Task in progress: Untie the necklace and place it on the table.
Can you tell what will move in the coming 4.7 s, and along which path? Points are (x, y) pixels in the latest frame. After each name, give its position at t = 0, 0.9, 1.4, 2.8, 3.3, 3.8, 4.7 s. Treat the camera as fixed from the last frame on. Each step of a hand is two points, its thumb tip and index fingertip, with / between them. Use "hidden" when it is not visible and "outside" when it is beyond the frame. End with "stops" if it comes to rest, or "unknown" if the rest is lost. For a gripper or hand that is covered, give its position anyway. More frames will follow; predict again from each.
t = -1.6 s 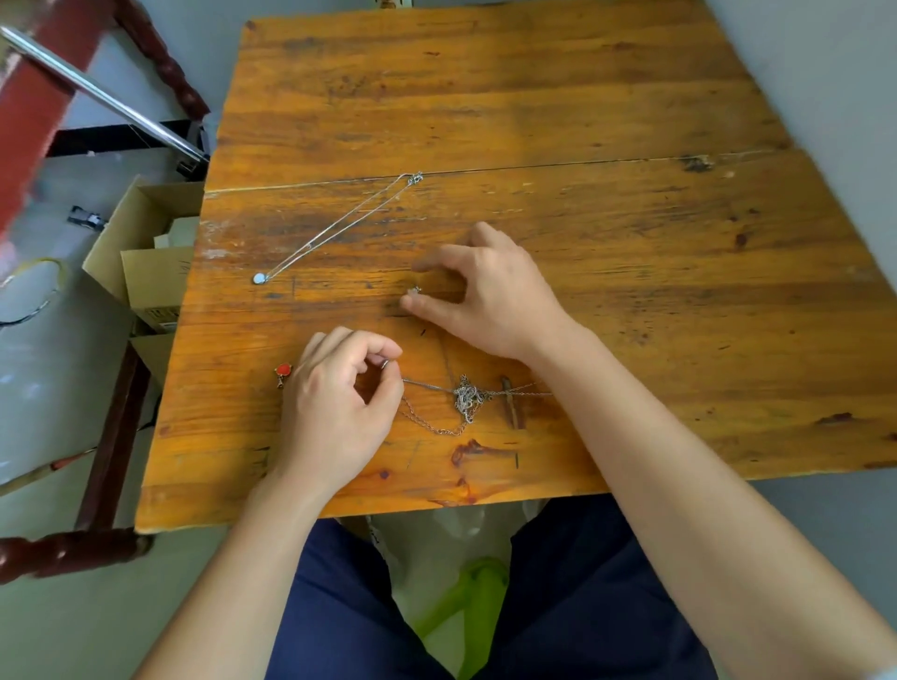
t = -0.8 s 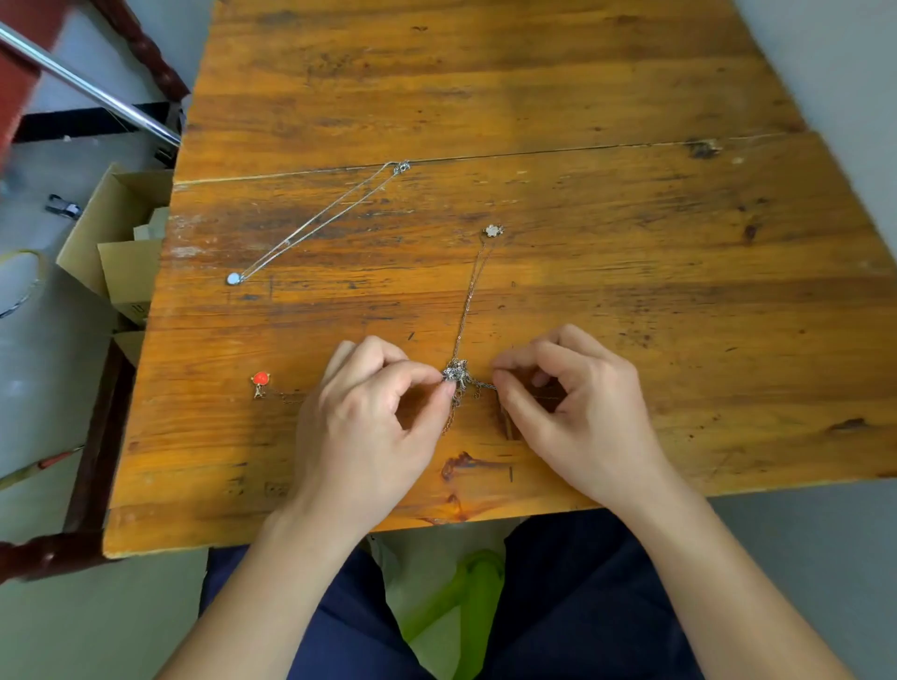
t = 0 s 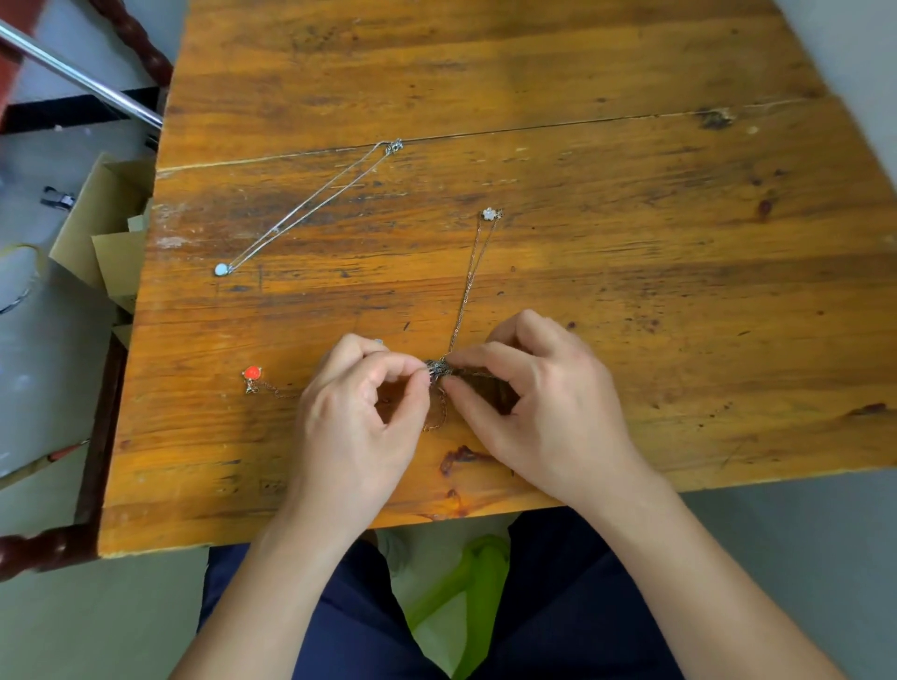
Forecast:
tangled bunch of necklaces: (437, 370) (465, 376) (469, 377) (487, 395) (490, 397) (474, 390) (469, 361)
left hand: (414, 376)/(416, 377) (380, 373)/(384, 375) (449, 373)/(449, 363) (418, 337)/(415, 322) (478, 387)/(481, 376) (447, 358)/(451, 373) (425, 423)/(413, 398)
right hand: (451, 371)/(454, 353) (488, 383)/(496, 375) (485, 387)/(492, 375) (507, 401)/(512, 396) (510, 403)/(513, 393) (516, 396)/(517, 392) (531, 382)/(530, 358)

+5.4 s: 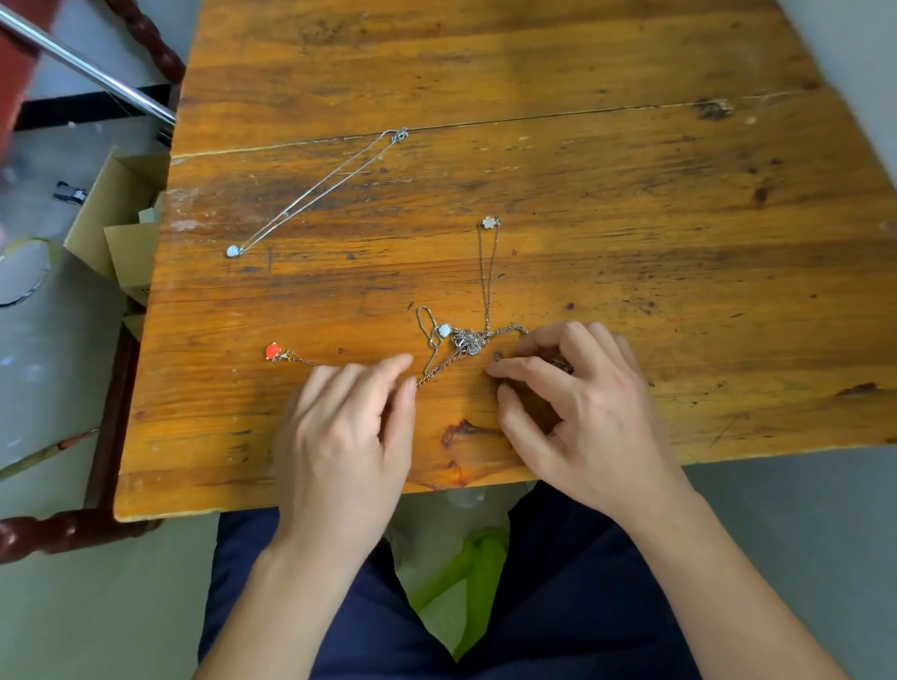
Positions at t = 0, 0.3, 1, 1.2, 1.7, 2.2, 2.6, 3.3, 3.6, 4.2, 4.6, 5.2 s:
tangled bunch of necklaces: (467, 341) (467, 341) (461, 342) (471, 348) (480, 356) (480, 356) (484, 353) (485, 348) (485, 349) (481, 355) (481, 358) (489, 364)
left hand: (406, 383)/(407, 362) (415, 366)/(431, 348) (403, 376)/(403, 349) (403, 384)/(401, 361) (414, 403)/(412, 398) (420, 345)/(418, 350) (430, 354)/(422, 342) (442, 366)/(440, 353) (435, 373)/(445, 350) (440, 388)/(438, 387) (423, 357)/(422, 358) (414, 331)/(416, 336)
right hand: (509, 382)/(501, 365) (512, 382)/(501, 365) (472, 370)/(457, 345) (479, 373)/(472, 357) (489, 378)/(490, 370) (493, 378)/(493, 364) (501, 371)/(502, 363) (500, 370)/(498, 355) (497, 379)/(483, 356) (472, 389)/(470, 384) (498, 369)/(499, 362) (479, 393)/(470, 364)

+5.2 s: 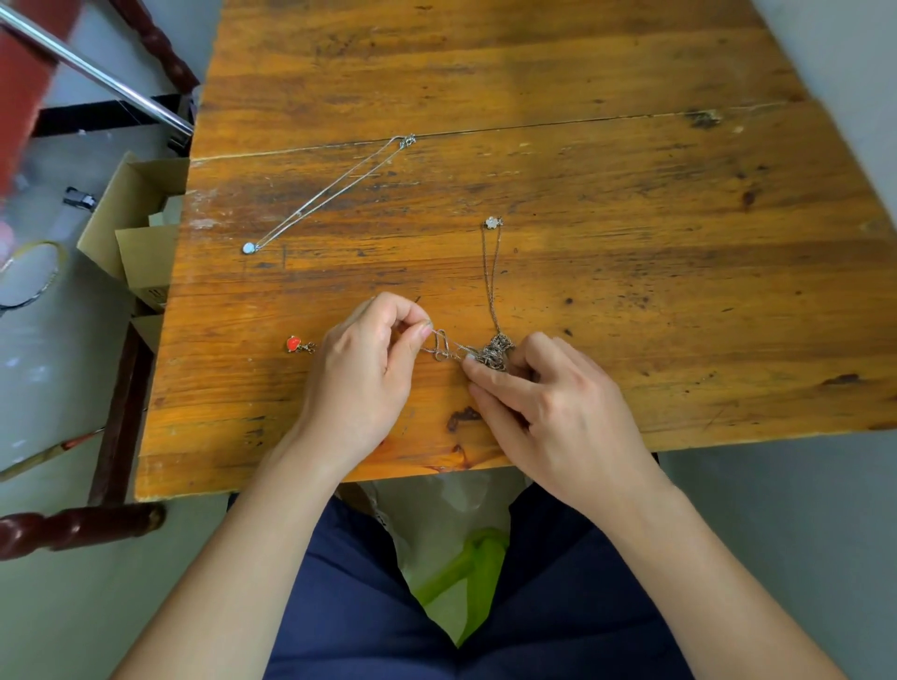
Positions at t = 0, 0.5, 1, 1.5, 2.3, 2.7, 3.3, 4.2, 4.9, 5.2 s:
tangled bunch of necklaces: (492, 353) (498, 352) (496, 361) (495, 362) (486, 359) (467, 359) (437, 364) (403, 344) (423, 305) (426, 301)
left hand: (421, 322)/(423, 327) (424, 329)/(422, 326) (417, 328)/(415, 325) (400, 305)/(406, 291) (405, 296)/(399, 287) (385, 288)/(381, 283) (389, 297)/(384, 291) (394, 352)/(380, 330) (400, 295)/(405, 285) (483, 355)/(443, 327)
right hand: (482, 380)/(474, 353) (487, 404)/(488, 356) (537, 423)/(534, 389) (517, 407)/(518, 380) (494, 387)/(498, 369) (530, 389)/(538, 384) (448, 370)/(458, 374) (481, 413)/(471, 392) (520, 327)/(523, 321) (528, 315)/(531, 308)

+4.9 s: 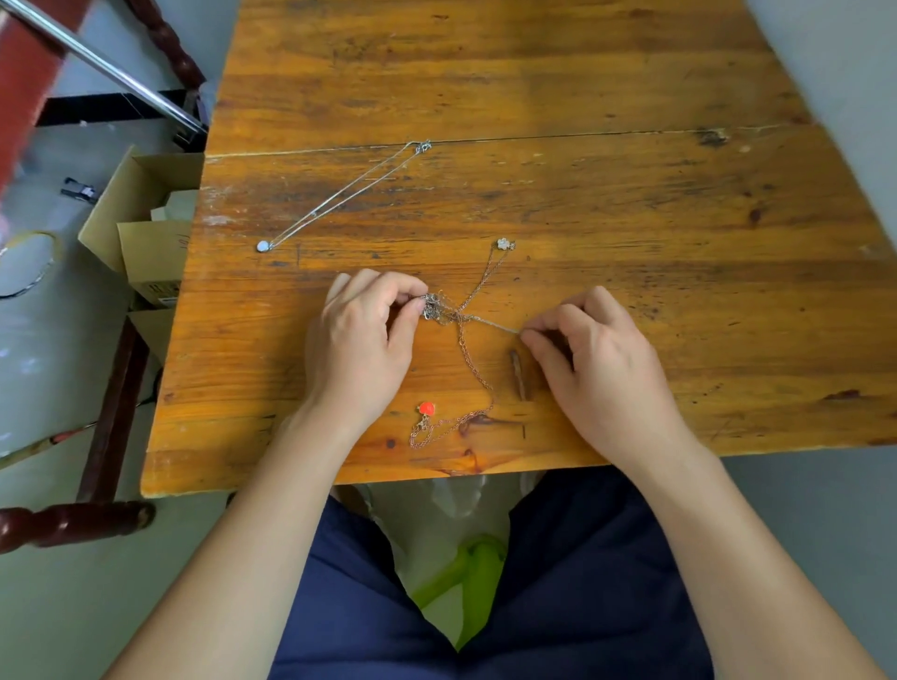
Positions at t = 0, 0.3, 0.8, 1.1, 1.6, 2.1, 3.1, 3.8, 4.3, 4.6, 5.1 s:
tangled bunch of necklaces: (437, 310) (440, 306) (452, 316) (496, 337) (491, 345) (474, 348) (477, 337) (498, 336) (489, 346) (507, 329) (502, 327)
left hand: (415, 299)/(420, 290) (497, 361)/(456, 332) (427, 377)/(426, 376) (390, 382)/(397, 383) (379, 395)/(382, 392) (380, 378)/(381, 369) (449, 348)/(444, 348) (335, 358)/(328, 334) (472, 368)/(459, 342) (456, 346)/(458, 351) (381, 309)/(395, 314)
right hand: (533, 335)/(535, 329) (541, 323)/(543, 316) (561, 328)/(562, 321) (601, 313)/(603, 307) (546, 311)/(541, 280) (488, 341)/(486, 337) (499, 326)/(490, 315) (547, 321)/(539, 300) (506, 347)/(506, 334) (530, 318)/(527, 325) (545, 310)/(537, 322)

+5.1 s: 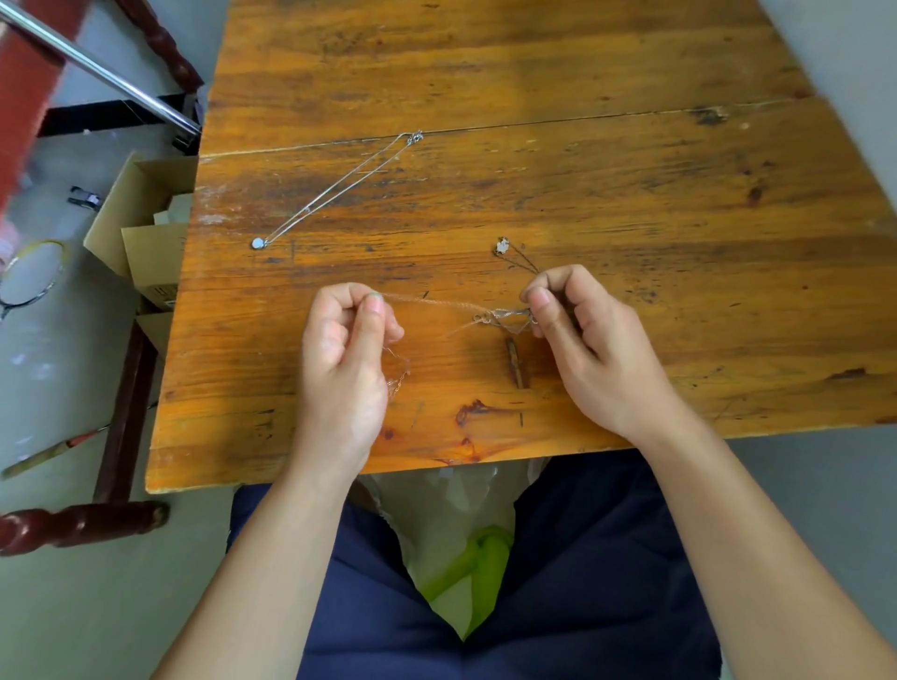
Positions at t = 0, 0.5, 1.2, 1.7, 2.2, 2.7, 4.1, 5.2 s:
tangled bunch of necklaces: (496, 315) (532, 310) (518, 332) (518, 329) (516, 330) (496, 319) (482, 336) (390, 363)
left hand: (373, 301)/(388, 305) (284, 283)/(292, 285) (431, 325)/(412, 318) (392, 337)/(385, 338) (462, 333)/(444, 307) (415, 318)/(416, 322) (284, 342)/(286, 339) (485, 317)/(486, 313)
right hand: (539, 297)/(531, 309) (568, 274)/(541, 290) (542, 316)/(539, 322) (542, 313)/(535, 315) (543, 334)/(530, 312) (555, 325)/(546, 304) (840, 277)/(818, 270) outside

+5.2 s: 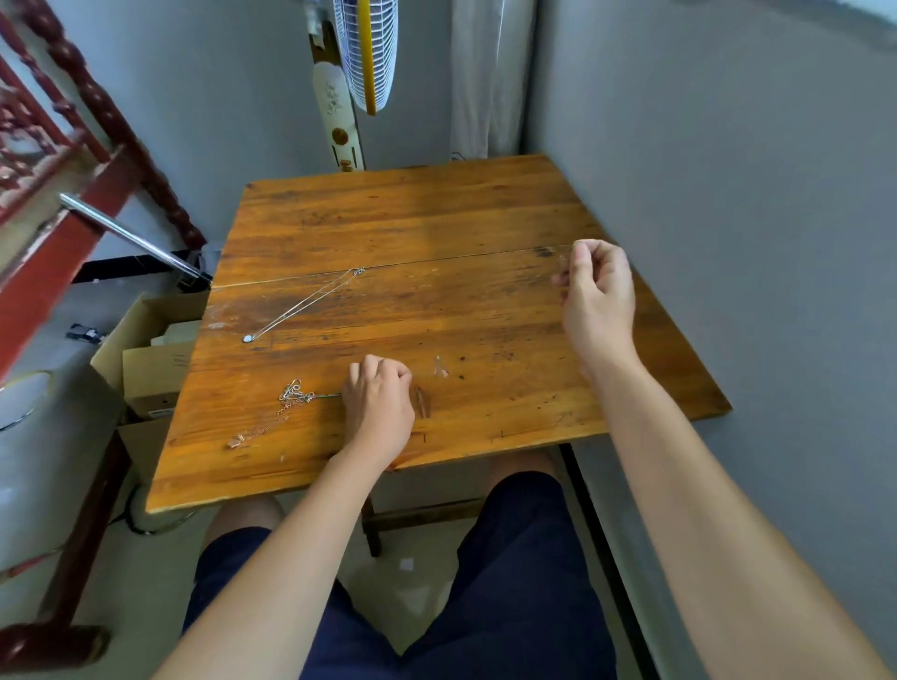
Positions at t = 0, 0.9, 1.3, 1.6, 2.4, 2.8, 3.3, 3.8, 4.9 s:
tangled bunch of necklaces: (331, 395) (404, 397) (400, 402) (418, 393) (391, 380) (388, 382) (394, 394) (401, 392) (392, 395)
left hand: (400, 372)/(403, 372) (380, 402)/(384, 404) (387, 410)/(396, 401) (416, 387)/(416, 374) (377, 353)/(376, 345) (376, 343)/(372, 333) (397, 333)/(392, 319) (425, 308)/(422, 298) (362, 329)/(372, 316)
right hand: (583, 246)/(570, 248) (505, 362)/(503, 338) (417, 393)/(417, 376) (429, 399)/(426, 387) (438, 365)/(435, 355) (434, 377)/(433, 372) (440, 397)/(441, 394) (441, 408)/(438, 405) (411, 360)/(408, 354)

